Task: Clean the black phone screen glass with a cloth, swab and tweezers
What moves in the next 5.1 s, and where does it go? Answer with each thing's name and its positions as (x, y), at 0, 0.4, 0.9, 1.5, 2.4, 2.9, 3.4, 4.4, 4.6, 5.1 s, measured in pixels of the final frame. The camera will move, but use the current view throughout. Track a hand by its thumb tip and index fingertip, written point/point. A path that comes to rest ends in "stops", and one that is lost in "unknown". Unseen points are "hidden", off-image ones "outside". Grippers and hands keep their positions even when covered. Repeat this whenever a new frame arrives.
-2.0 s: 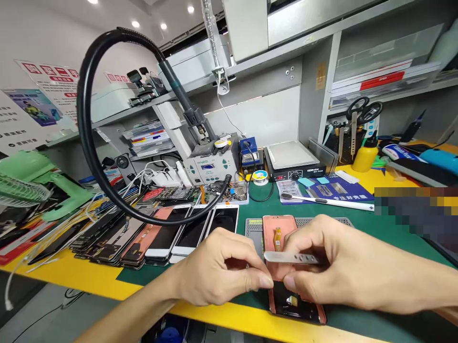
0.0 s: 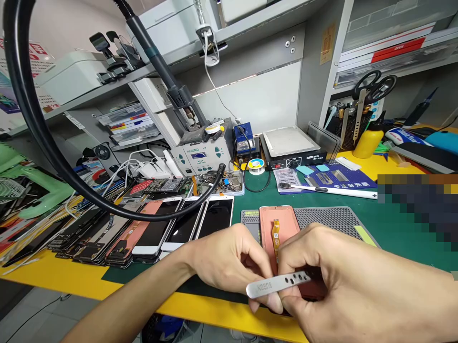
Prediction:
metal tweezers: (286, 281) (288, 273) (292, 260) (286, 281) (288, 249) (287, 251) (290, 253) (287, 257) (291, 270) (287, 285)
left hand: (280, 311)/(273, 311) (268, 295)/(265, 299) (267, 295)/(268, 300) (268, 305)/(261, 310) (254, 252)/(255, 266) (252, 254)/(256, 267) (251, 251)/(258, 260) (254, 255)/(258, 271) (263, 267)/(259, 285) (264, 296)/(251, 300)
right hand: (304, 308)/(306, 316) (283, 286)/(285, 302) (263, 278)/(262, 306) (285, 293)/(279, 303) (272, 255)/(292, 271) (273, 248)/(289, 272) (271, 252)/(287, 276) (282, 265)/(281, 282) (292, 278)/(279, 280) (282, 289)/(275, 302)

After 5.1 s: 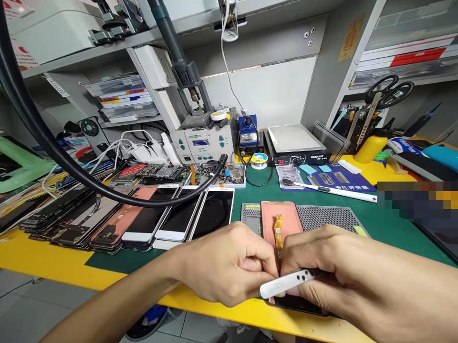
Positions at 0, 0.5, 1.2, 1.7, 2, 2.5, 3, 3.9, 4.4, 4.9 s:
metal tweezers: (295, 280) (292, 285) (294, 280) (297, 266) (291, 260) (290, 267) (289, 275) (319, 204) (317, 196) (358, 190)
left hand: (269, 290)/(257, 293) (275, 292)/(258, 298) (296, 324)/(265, 298) (289, 292)/(275, 299) (284, 290)/(255, 284) (282, 302)/(258, 295) (279, 306)/(251, 293) (284, 281)/(277, 285) (272, 266)/(271, 267) (279, 266)/(284, 267)
right hand: (291, 284)/(281, 296) (298, 289)/(283, 300) (308, 293)/(294, 293) (298, 280)/(297, 287) (298, 277)/(293, 279) unknown

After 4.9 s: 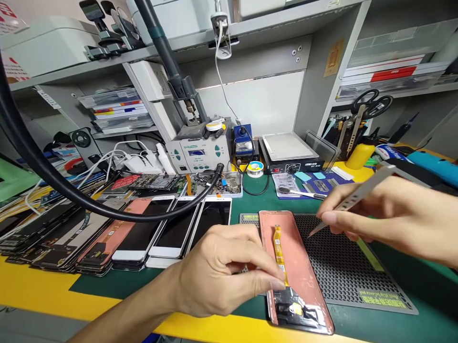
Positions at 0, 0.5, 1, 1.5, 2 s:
metal tweezers: (352, 200) (361, 248) (355, 247) (343, 237) (319, 249)
left hand: (281, 284)/(285, 284) (289, 297)/(297, 295) (288, 305)/(295, 302) (265, 260)/(268, 272) (281, 259)/(292, 246)
right hand: (324, 216)/(329, 220) (340, 280)/(329, 278) (335, 277)/(323, 278) (344, 273)/(309, 246) (324, 291)/(288, 268)

